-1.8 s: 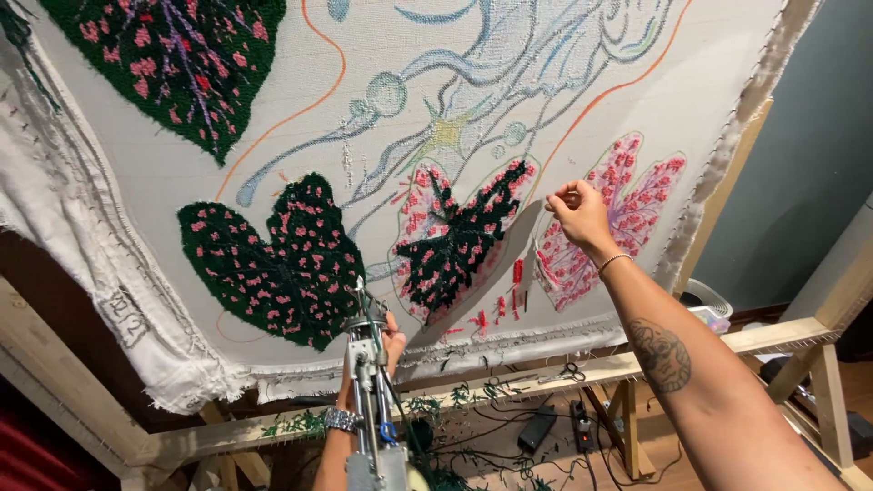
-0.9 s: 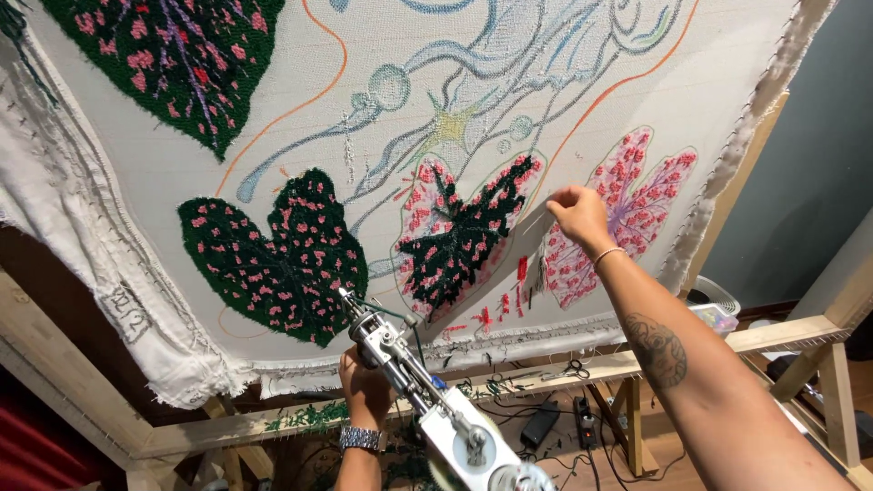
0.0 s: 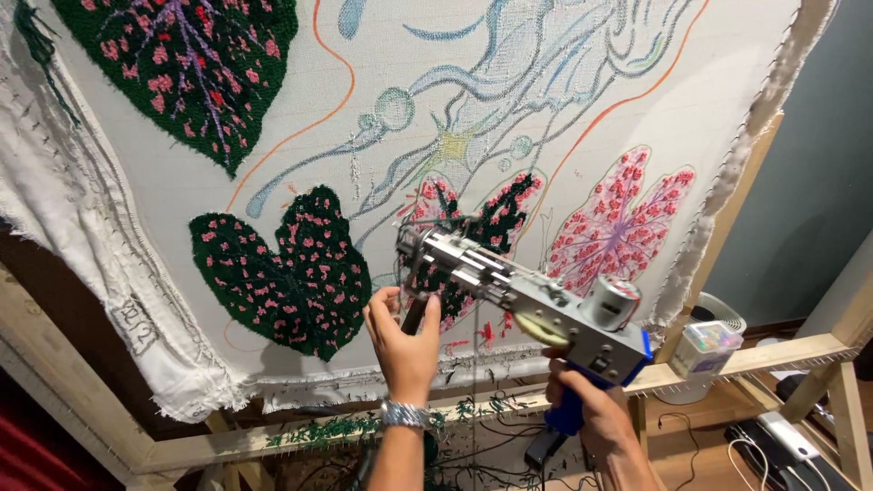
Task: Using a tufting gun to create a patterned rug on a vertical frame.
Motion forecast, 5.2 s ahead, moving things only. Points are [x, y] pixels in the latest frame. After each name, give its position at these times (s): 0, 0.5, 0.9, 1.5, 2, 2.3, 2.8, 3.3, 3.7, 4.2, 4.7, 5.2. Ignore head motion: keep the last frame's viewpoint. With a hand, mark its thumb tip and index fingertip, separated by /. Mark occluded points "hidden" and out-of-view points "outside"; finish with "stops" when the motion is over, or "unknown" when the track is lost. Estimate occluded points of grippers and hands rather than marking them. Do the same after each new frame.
tufting gun: [539, 307] [564, 304] [579, 306] [589, 317] [599, 311] [599, 315] [594, 310] [597, 315] [597, 317] [591, 298] [577, 283] [587, 309]
dark green yarn strand: [477, 341] [521, 351] [512, 352] [546, 354] [534, 345] [534, 340] [530, 343] [539, 353] [540, 355] [501, 351] stops
left hand: [434, 299]/[406, 299] [523, 316]/[524, 298] [528, 381]/[529, 372] [539, 378]/[540, 378] [547, 366]/[547, 369] [535, 342]/[545, 345] [519, 360]/[532, 360] [527, 382]/[537, 378] [526, 388]/[537, 386] [461, 344]/[455, 336] [473, 308]/[454, 275] [517, 319]/[507, 320]
right hand: [559, 373]/[548, 358] [591, 374]/[577, 357] [602, 386]/[587, 367] [616, 400]/[598, 377] [622, 401]/[602, 380] [621, 401]/[600, 381] [606, 397]/[587, 385] [611, 399]/[593, 395] [610, 399]/[589, 394] [630, 373]/[610, 368] [646, 331]/[602, 327] [612, 379]/[614, 375]

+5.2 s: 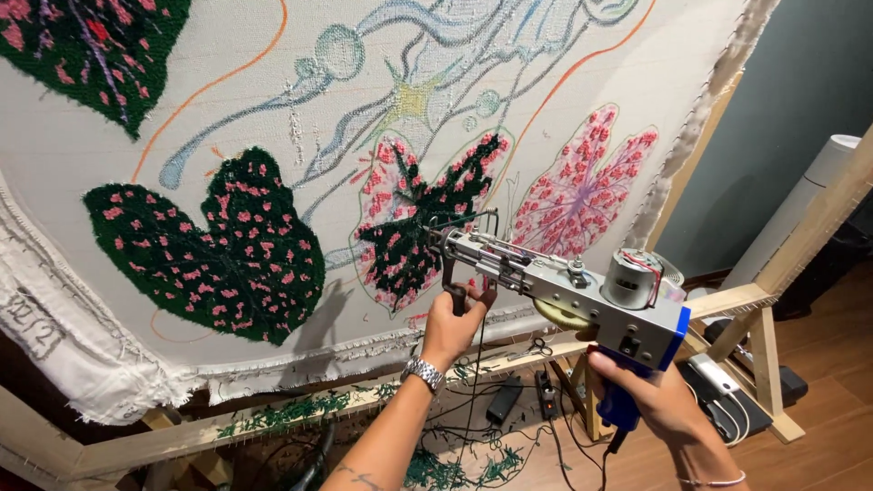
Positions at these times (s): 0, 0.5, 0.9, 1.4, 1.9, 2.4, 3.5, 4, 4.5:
tufting gun: [566, 286] [537, 270] [522, 264] [511, 263] [526, 271] [519, 265] [464, 269] [471, 267] [511, 270]
left hand: [490, 301]/[478, 302] [475, 275]/[461, 289] [463, 268]/[450, 282] [456, 263]/[444, 284] [463, 270]/[451, 289] [458, 267]/[445, 290] [424, 247]/[418, 263] [425, 240]/[422, 260] [444, 257]/[445, 262]
right hand: [598, 361]/[597, 355] [550, 336]/[548, 324] [531, 322]/[527, 313] [522, 321]/[524, 309] [537, 328]/[538, 313] [530, 320]/[531, 308] [467, 323]/[476, 307] [471, 320]/[480, 306] [518, 330]/[526, 318]

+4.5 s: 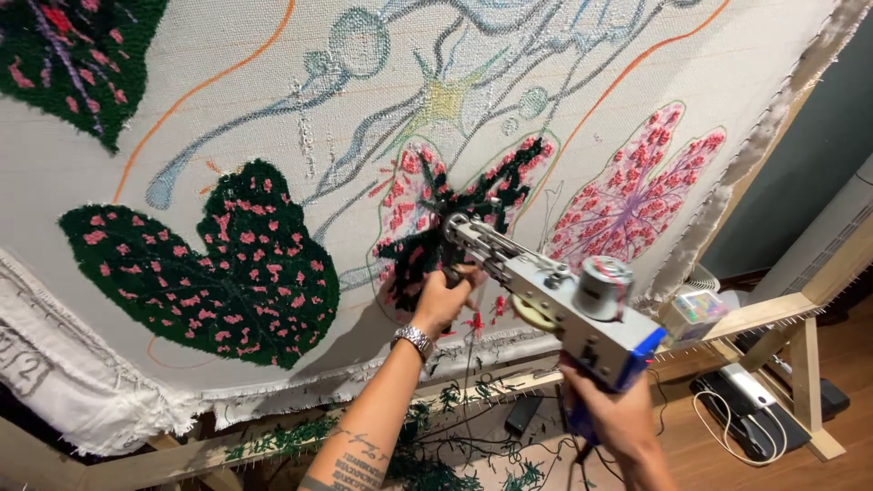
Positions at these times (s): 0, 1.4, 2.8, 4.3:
tufting gun: [552, 296] [578, 304] [507, 293] [599, 306]
left hand: [472, 274]/[472, 278] [489, 315]/[493, 318] [458, 271]/[445, 269] [523, 304]/[522, 311]
right hand: [565, 372]/[572, 356] [595, 374]/[596, 366] [504, 354]/[503, 352] [628, 390]/[626, 384]

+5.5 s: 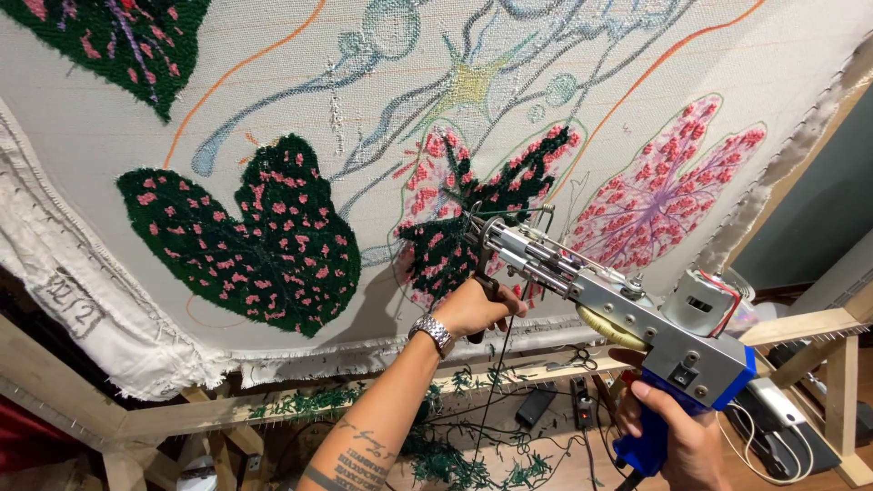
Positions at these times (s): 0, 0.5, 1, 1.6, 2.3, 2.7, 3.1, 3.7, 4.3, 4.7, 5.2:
tufting gun: [617, 304] [596, 288] [595, 291] [613, 300] [600, 294] [587, 284] [584, 279] [511, 268] [508, 265] [519, 260] [507, 268]
left hand: [518, 309]/[518, 314] [516, 286]/[517, 287] [520, 288]/[514, 289] [523, 293]/[521, 294] [517, 288]/[520, 293] [512, 277]/[513, 285] [514, 273]/[512, 284] [474, 244]/[475, 244] [474, 244]/[472, 246] [480, 241]/[479, 237] [466, 240]/[473, 239]
right hand: [638, 387]/[620, 362] [610, 364]/[610, 354] [613, 368]/[613, 358] [640, 380]/[625, 365] [622, 373]/[621, 362] [603, 359]/[602, 342] [597, 351]/[596, 334] [541, 336]/[545, 310] [547, 338]/[549, 304] [537, 340]/[541, 314] [534, 337]/[539, 310]

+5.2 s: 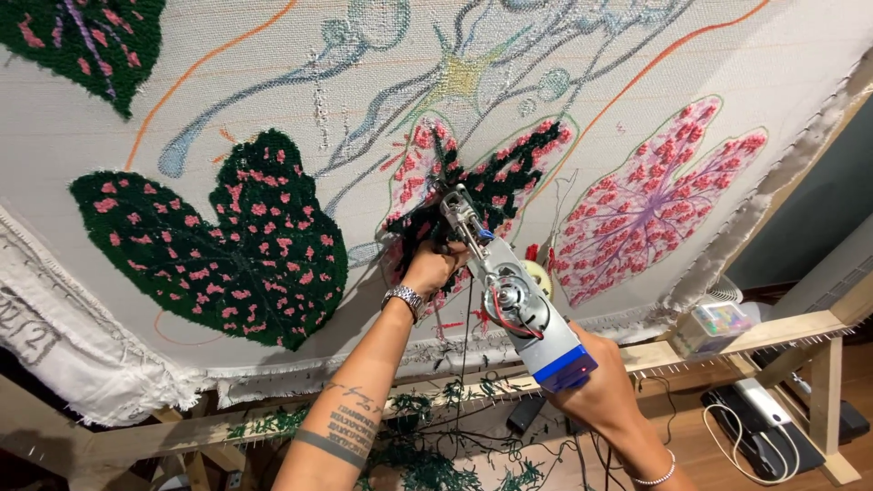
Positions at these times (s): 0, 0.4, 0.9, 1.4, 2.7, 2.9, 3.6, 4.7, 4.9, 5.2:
tufting gun: [507, 284] [509, 280] [560, 288] [656, 299] [643, 314] [645, 317] [645, 315] [661, 316] [676, 319] [695, 319]
left hand: [463, 250]/[470, 249] [459, 255]/[467, 247] [478, 273]/[494, 259] [541, 293]/[545, 294] [450, 218]/[442, 209] [439, 211]/[436, 208] [449, 227]/[441, 222] [464, 245]/[456, 234] [489, 262]/[478, 223] [498, 318]/[492, 267]
right hand: [540, 366]/[545, 338] [547, 366]/[547, 333] [592, 378]/[594, 335] [681, 389]/[674, 367] [668, 407]/[657, 379] [669, 409]/[661, 383] [667, 401]/[650, 376] [693, 409]/[673, 381] [700, 416]/[683, 385] [723, 421]/[702, 390]

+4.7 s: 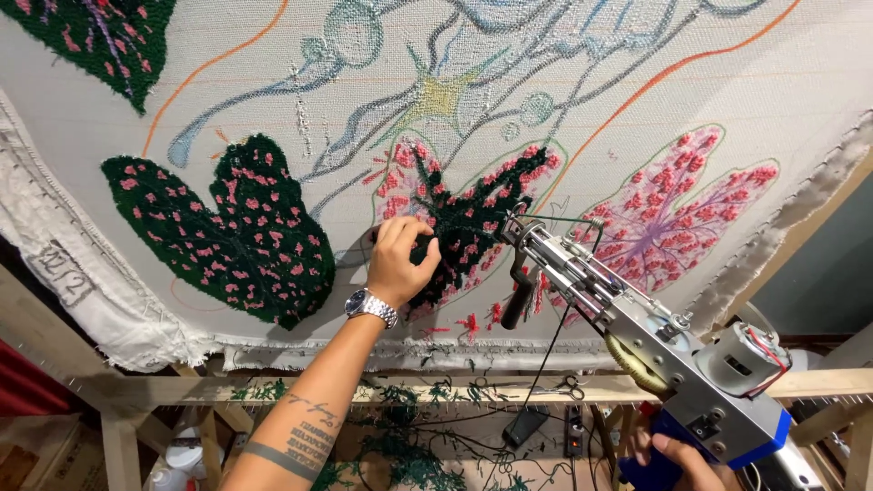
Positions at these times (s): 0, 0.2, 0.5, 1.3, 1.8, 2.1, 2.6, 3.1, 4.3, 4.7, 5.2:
tufting gun: [644, 341] [655, 346] [671, 347] [584, 353] [587, 350] [592, 345] [567, 328] [569, 319] [568, 319] [541, 299] [515, 308]
left hand: [433, 243]/[427, 232] [458, 262]/[449, 224] [473, 319]/[469, 269] [476, 343]/[476, 325] [474, 341]/[473, 339] [483, 333]/[481, 324] [469, 312]/[463, 309] [469, 304]/[464, 300] [469, 305]/[465, 298] [460, 282]/[460, 285] [454, 264]/[452, 273]
right hand: [659, 442]/[647, 411] [662, 449]/[654, 416] [681, 458]/[670, 423] [636, 464]/[621, 418] [636, 466]/[606, 429] [637, 461]/[614, 429] [585, 426]/[586, 398] [584, 418]/[591, 390] [587, 413]/[586, 390] [563, 383]/[578, 348] [550, 380]/[549, 300]

